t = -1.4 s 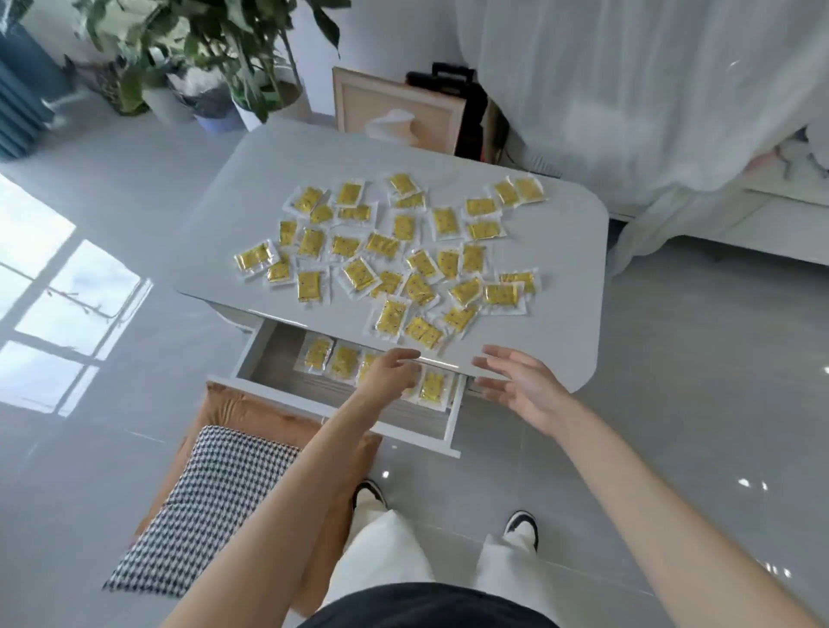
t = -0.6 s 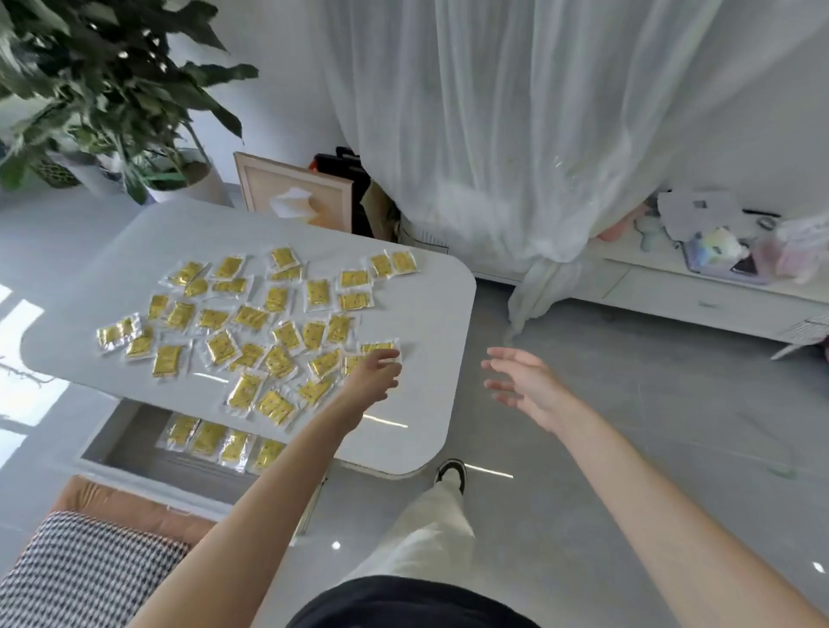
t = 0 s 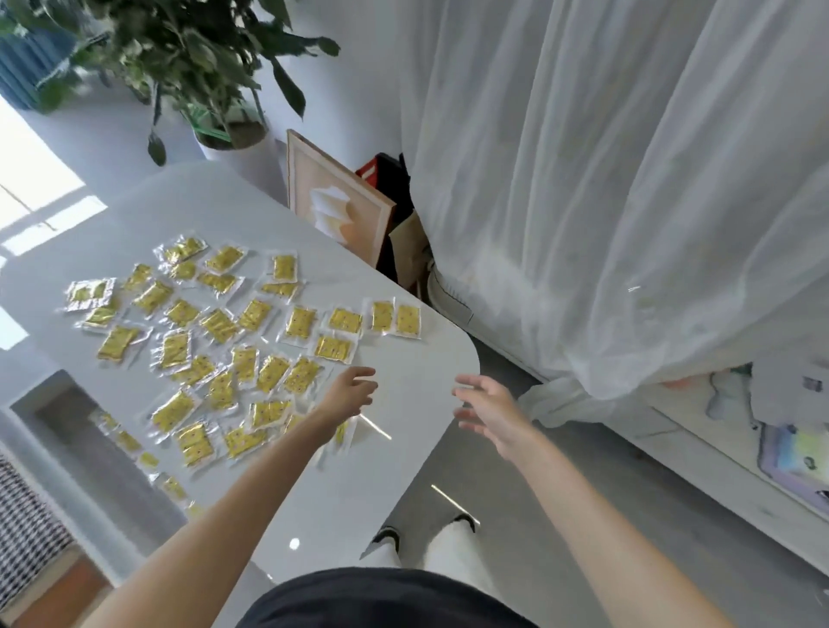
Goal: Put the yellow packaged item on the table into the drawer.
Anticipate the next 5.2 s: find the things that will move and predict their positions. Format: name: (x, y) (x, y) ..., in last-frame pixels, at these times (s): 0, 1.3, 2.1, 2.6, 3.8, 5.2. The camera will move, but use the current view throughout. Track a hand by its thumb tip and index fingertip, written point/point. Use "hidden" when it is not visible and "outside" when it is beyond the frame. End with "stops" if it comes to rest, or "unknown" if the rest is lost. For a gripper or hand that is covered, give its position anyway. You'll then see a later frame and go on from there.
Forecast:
yellow packet in clear wrapper: (408, 320) (405, 319) (375, 310) (385, 320) (402, 410) outside
yellow packet in clear wrapper: (382, 316) (382, 316) (376, 322) (388, 335) hidden outside
yellow packet in clear wrapper: (334, 348) (334, 348) (327, 345) (329, 348) (444, 423) outside
left hand: (372, 385)/(375, 373) (356, 355)/(354, 348) (338, 337)/(315, 360) (340, 346)/(319, 362) (404, 432)/(402, 427) outside
right hand: (460, 390)/(454, 379) (392, 320)/(417, 313) (365, 314)/(380, 310) (374, 326)/(395, 306) (431, 417)/(398, 413) outside

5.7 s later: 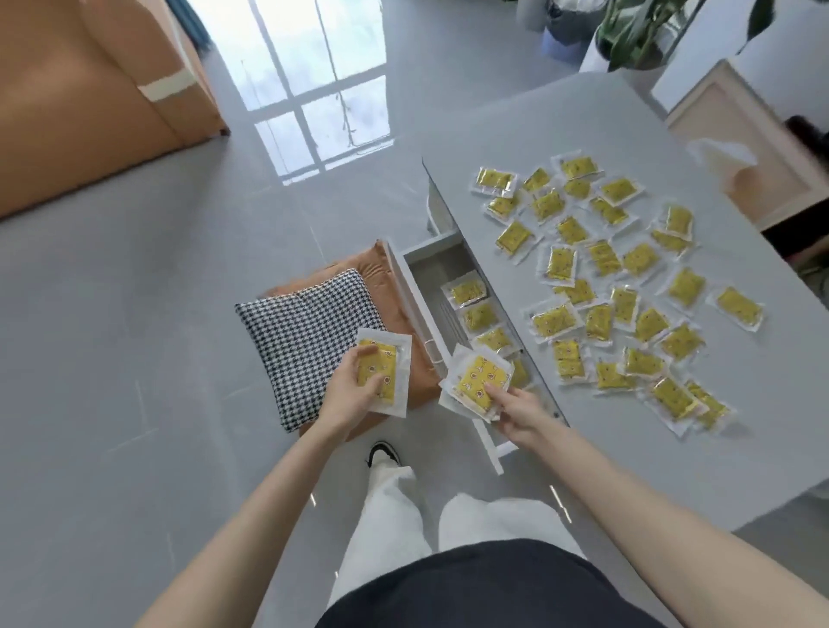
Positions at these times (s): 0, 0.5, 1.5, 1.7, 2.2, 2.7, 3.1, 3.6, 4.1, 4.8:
yellow packet in clear wrapper: (482, 382) (474, 335) (467, 283) (465, 280) (461, 269) stops
yellow packet in clear wrapper: (462, 391) (463, 344) (466, 299) (468, 297) (472, 288) (468, 284) (470, 290) (472, 297) stops
yellow packet in clear wrapper: (380, 372) (406, 220) (459, 240) (449, 237) (449, 237) (449, 237) (449, 237) hidden hidden hidden
left hand: (383, 377)/(381, 349) (407, 284)/(405, 272) (444, 260)/(444, 252) (442, 278)/(430, 270) (448, 281)/(450, 279) (442, 283)/(441, 283) (441, 277)/(445, 277) (444, 246)/(448, 240) (465, 248)/(481, 234) outside
right hand: (482, 391)/(480, 382) (472, 349)/(475, 346) (466, 292)/(472, 296) (467, 299)/(474, 302) (464, 288)/(471, 282) (458, 299)/(452, 283) (460, 317)/(453, 299) (469, 294)/(466, 281) (548, 320)/(547, 295) outside

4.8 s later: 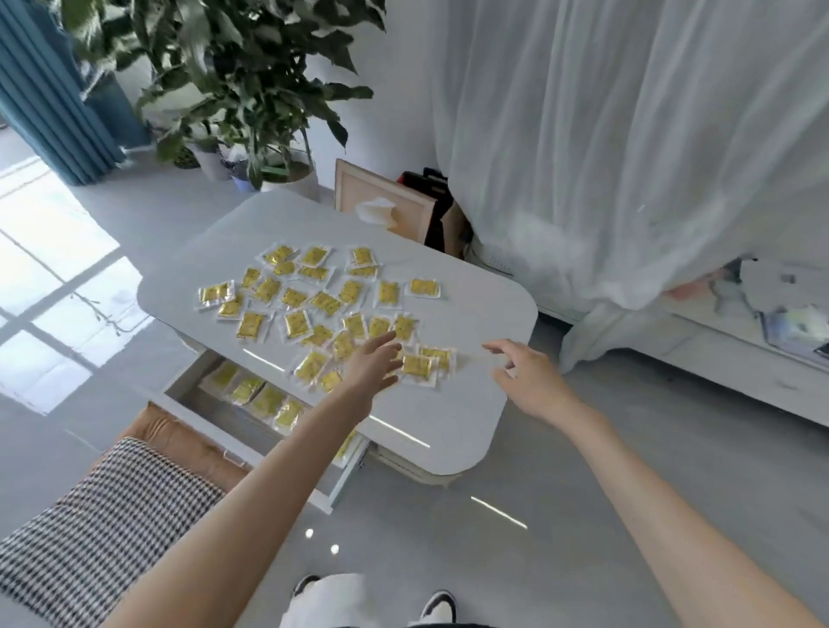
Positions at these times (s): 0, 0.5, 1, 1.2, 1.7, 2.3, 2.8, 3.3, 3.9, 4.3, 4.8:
yellow packet in clear wrapper: (424, 286) (424, 286) (424, 286) (424, 286) (424, 286) (422, 292) (420, 298) (388, 304) (416, 310) (454, 311) (475, 291)
yellow packet in clear wrapper: (389, 293) (389, 293) (389, 293) (389, 293) (389, 293) (389, 293) (389, 293) (388, 296) (424, 308) (462, 314) (488, 289)
yellow packet in clear wrapper: (416, 365) (416, 365) (416, 365) (416, 365) (416, 365) (416, 365) (416, 365) (415, 366) (418, 372) (436, 360) (491, 322)
left hand: (395, 349)/(398, 335) (464, 300)/(459, 292) (462, 261)/(453, 259) (454, 258)/(443, 255) (443, 277)/(429, 278) (419, 323)/(407, 324) (423, 331)/(412, 333) (425, 352)/(407, 379) (425, 366)/(426, 387) (442, 365)/(446, 364) (500, 327)/(512, 331)
right hand: (496, 367)/(484, 344) (553, 320)/(537, 303) (535, 242)/(522, 236) (508, 236)/(497, 233) (462, 245)/(456, 245) (430, 295)/(429, 281) (425, 291)/(425, 290) (401, 303)/(378, 292) (427, 312)/(421, 298) (459, 309)/(457, 310) (496, 276)/(467, 279)

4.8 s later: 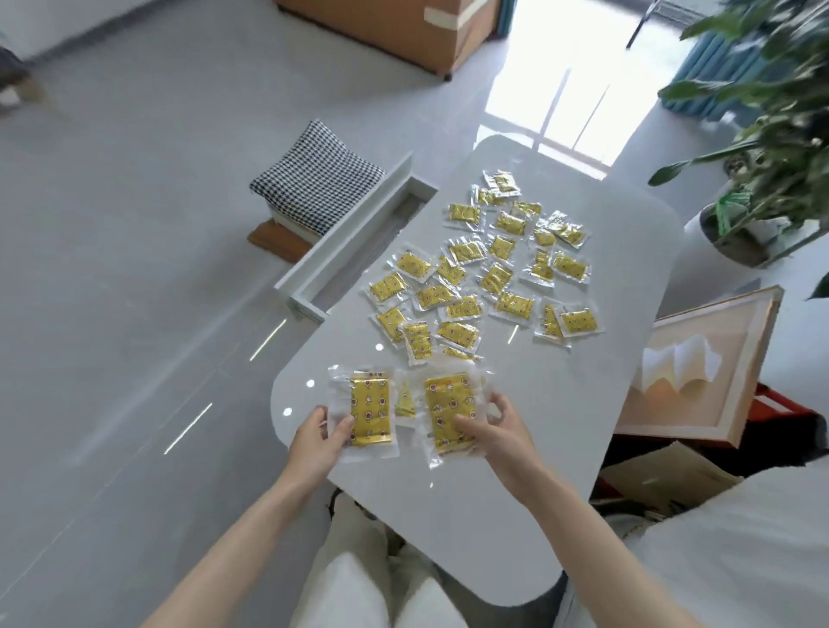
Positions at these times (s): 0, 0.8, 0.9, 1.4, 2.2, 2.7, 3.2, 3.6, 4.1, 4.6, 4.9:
yellow packet in clear wrapper: (452, 412) (150, 349) (126, 330) (145, 188) (251, 132) (281, 171) (326, 195) (333, 217) (389, 228) (413, 244) (416, 245)
yellow packet in clear wrapper: (447, 427) (118, 363) (92, 342) (116, 190) (223, 108) (261, 136) (313, 162) (327, 191) (387, 207) (411, 219) (412, 217)
yellow packet in clear wrapper: (370, 409) outside outside (27, 127) (206, 51) (295, 82) (358, 118) (370, 165) (406, 210) (426, 225) (423, 227)
left hand: (352, 417)/(339, 433) outside outside outside (171, 7)/(179, 16) (273, 35)/(280, 45) (351, 82)/(348, 78) (367, 136)/(365, 134) (411, 188)/(414, 193) (425, 201)/(441, 206) (411, 205)/(432, 216)
right hand: (446, 423)/(469, 396) (124, 360)/(153, 340) (94, 337)/(128, 323) (119, 177)/(148, 184) (224, 108)/(242, 123) (260, 139)/(275, 159) (314, 173)/(316, 177) (325, 197)/(329, 206) (391, 212)/(389, 225) (415, 226)/(415, 242) (416, 224)/(413, 241)

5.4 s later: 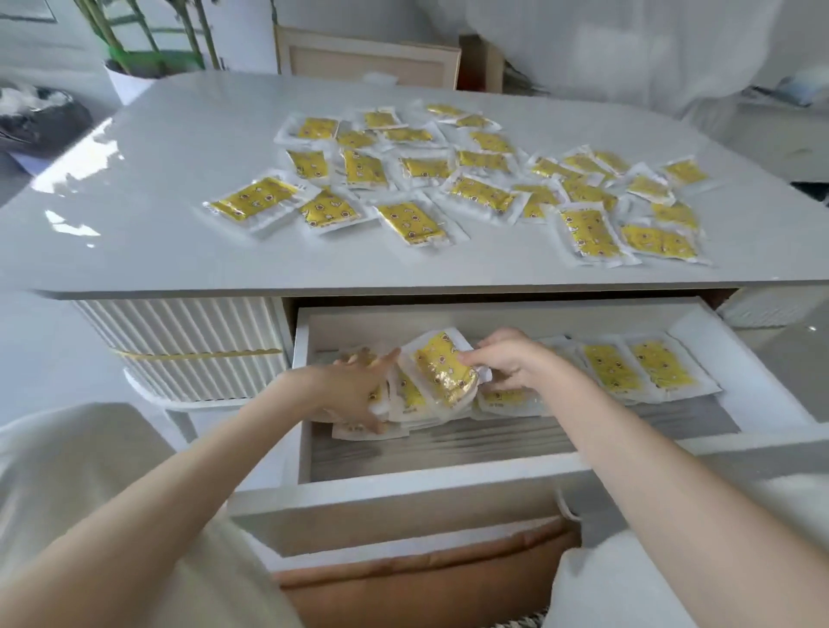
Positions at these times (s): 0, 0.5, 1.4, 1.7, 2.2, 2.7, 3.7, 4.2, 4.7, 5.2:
yellow packet in clear wrapper: (443, 365) (515, 387) stops
yellow packet in clear wrapper: (411, 221) (411, 221) (413, 220) (397, 206) (421, 203) (411, 215) (445, 208) (505, 332) (580, 395) (627, 367)
yellow packet in clear wrapper: (255, 198) (255, 198) (255, 198) (251, 183) (269, 200) (246, 241) (328, 212) (368, 265) (433, 381) (466, 366)
yellow packet in clear wrapper: (326, 208) (326, 208) (326, 208) (326, 208) (326, 208) (326, 208) (341, 223) (379, 289) (440, 398) (472, 386)
left hand: (387, 429)/(398, 340) (431, 389)/(439, 350) (359, 215)/(357, 181) (322, 186)/(298, 175) (314, 210)/(248, 187) (310, 231)/(240, 211) (350, 188)/(311, 186) (408, 241)/(381, 240) (436, 367)/(434, 361) (467, 346)/(454, 331)
right hand: (454, 364)/(466, 357) (520, 366)/(506, 347) (418, 243)/(407, 219) (388, 208)/(413, 219) (401, 227)/(439, 194) (406, 224)/(426, 200) (428, 205)/(451, 201) (491, 311)/(475, 298) (561, 372)/(560, 369) (632, 359)/(647, 340)

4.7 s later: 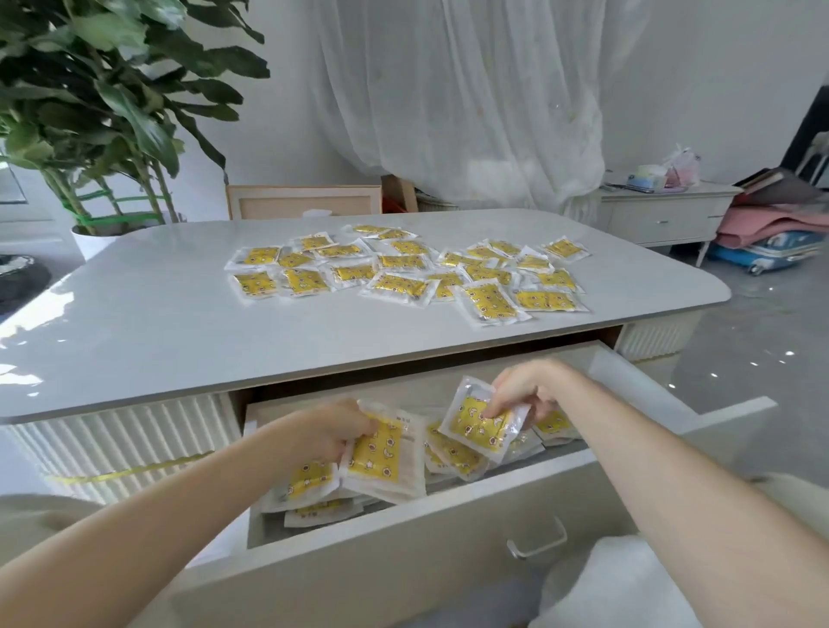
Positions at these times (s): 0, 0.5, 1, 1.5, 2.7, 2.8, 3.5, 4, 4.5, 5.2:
yellow packet in clear wrapper: (455, 449) (455, 449) (456, 446) (454, 431) (470, 443) stops
yellow packet in clear wrapper: (482, 421) (530, 402) (519, 411) (519, 411) (519, 411) (519, 411) (519, 411) (519, 411) (519, 411) hidden
yellow packet in clear wrapper: (377, 448) (407, 437) (371, 436) (362, 445) (318, 455) (319, 462) (306, 474) (306, 481) stops
yellow packet in clear wrapper: (386, 464) (416, 453) (377, 460) (365, 474) (418, 427) (418, 429) (379, 444) (377, 463) stops
yellow packet in clear wrapper: (490, 302) (490, 302) (490, 302) (490, 302) (490, 302) (490, 302) (490, 302) (490, 302) (490, 301) (422, 304)
left hand: (377, 433)/(377, 431) (406, 413)/(394, 404) (370, 421)/(366, 422) (361, 426)/(353, 422) (280, 429)/(302, 409) (285, 432)/(304, 408) (325, 469)/(338, 432) (333, 394)/(322, 396) (335, 323)/(338, 295) (310, 287)/(306, 273)
right hand: (487, 420)/(489, 419) (549, 401)/(559, 384) (491, 479)/(430, 415) (462, 452)/(431, 395) (434, 419)/(436, 410) (436, 420)/(437, 412) (408, 431)/(400, 428) (393, 394)/(380, 397) (442, 311)/(460, 291) (392, 306)/(413, 293)

